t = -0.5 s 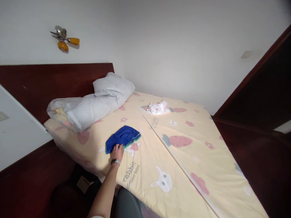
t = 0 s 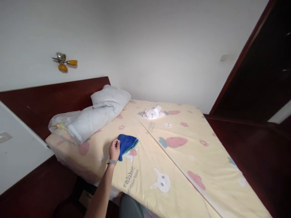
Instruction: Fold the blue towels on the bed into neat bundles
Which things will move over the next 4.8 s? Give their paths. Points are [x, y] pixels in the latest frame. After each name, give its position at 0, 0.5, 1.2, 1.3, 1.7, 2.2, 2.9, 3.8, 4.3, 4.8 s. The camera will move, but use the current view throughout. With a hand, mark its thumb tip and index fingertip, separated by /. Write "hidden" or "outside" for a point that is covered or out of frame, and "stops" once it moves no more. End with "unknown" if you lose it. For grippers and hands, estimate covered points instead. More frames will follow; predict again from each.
blue towel with green trim: [128, 143] [165, 166] [188, 188] [202, 198] [229, 215] outside outside outside outside [224, 193]
blue towel with green trim: [125, 147] [166, 176] [180, 199] [175, 188] [127, 153] [130, 155] stops
left hand: [118, 141]/[119, 141] [158, 154]/[158, 153] [150, 159]/[149, 157] [135, 146]/[133, 145] [118, 150]/[118, 149] outside outside outside [160, 205]/[162, 201] [171, 129]/[165, 130]

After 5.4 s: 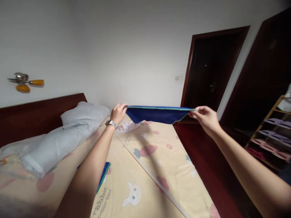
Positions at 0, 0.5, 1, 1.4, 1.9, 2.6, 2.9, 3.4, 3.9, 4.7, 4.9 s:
blue towel with green trim: [158, 114] [158, 165] [160, 186] [160, 178] [161, 186] [161, 186] [161, 187] [161, 186] [162, 188] [160, 181] [159, 182]
left hand: [126, 108]/[128, 106] [130, 187]/[135, 190] [127, 213]/[131, 213] [132, 198]/[133, 200] [131, 207]/[133, 205] [132, 213]/[133, 206] outside/[136, 209] [130, 217]/[135, 209] [134, 216]/[137, 207] [130, 203]/[131, 205] [129, 202]/[130, 205]
right hand: [190, 110]/[195, 112] [186, 196]/[192, 202] outside [197, 217]/[194, 217] outside outside outside outside outside outside outside

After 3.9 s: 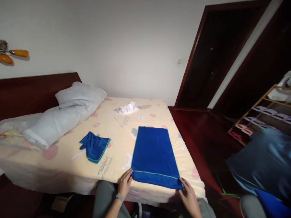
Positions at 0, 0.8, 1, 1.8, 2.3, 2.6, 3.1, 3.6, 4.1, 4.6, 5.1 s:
blue towel with green trim: [155, 157] [154, 151] [154, 152] [155, 160] stops
left hand: [131, 175]/[134, 170] [129, 166]/[129, 168] [128, 165]/[128, 168] [130, 175]/[129, 177] [128, 174]/[128, 177] [127, 181]/[132, 175] [129, 173]/[131, 171] [128, 169]/[129, 167] [130, 173]/[129, 170] [130, 173]/[129, 175] [128, 182]/[135, 174]
right hand: [180, 187]/[179, 178] [185, 176]/[185, 176] [184, 176]/[184, 177] unknown

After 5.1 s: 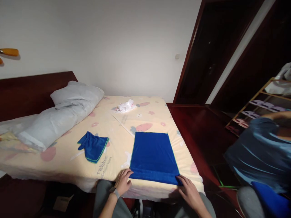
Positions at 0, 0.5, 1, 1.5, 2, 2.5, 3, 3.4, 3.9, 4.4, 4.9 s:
blue towel with green trim: [154, 157] [153, 155] [154, 160] [154, 159] [153, 155] [154, 162] [153, 162] [154, 168] [153, 164] [153, 166] [153, 172]
left hand: [128, 181]/[134, 172] [130, 169]/[131, 168] [129, 168]/[130, 167] [129, 178]/[132, 172] [130, 164]/[131, 164] [130, 163]/[130, 166] [131, 168]/[129, 174] [127, 180]/[129, 172] [128, 173]/[130, 171] [128, 169]/[128, 172] [128, 172]/[128, 174]
right hand: [181, 187]/[177, 177] [179, 172]/[178, 171] [182, 176]/[181, 176] [181, 182]/[178, 175] [179, 170]/[177, 169] [179, 170]/[178, 173] [177, 169]/[181, 179] [182, 185]/[180, 180] [178, 179]/[177, 177] [179, 173]/[179, 174] [178, 178]/[182, 184]

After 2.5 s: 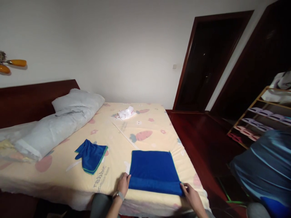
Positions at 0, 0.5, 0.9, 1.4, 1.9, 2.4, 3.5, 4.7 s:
blue towel with green trim: [154, 173] [154, 173] [154, 180] [153, 174] [154, 177] [154, 184] [153, 176] [152, 166]
left hand: [129, 174]/[129, 177] [130, 180]/[128, 186] [126, 194]/[127, 184] [127, 186]/[129, 182] [127, 180]/[127, 184] [127, 184]/[126, 187] [128, 174]/[128, 178] [130, 159]/[130, 164]
right hand: [181, 183]/[181, 185] [179, 181]/[183, 193] [185, 200]/[183, 194] [181, 192]/[179, 191] [182, 185]/[181, 187] [181, 191]/[186, 199] unknown

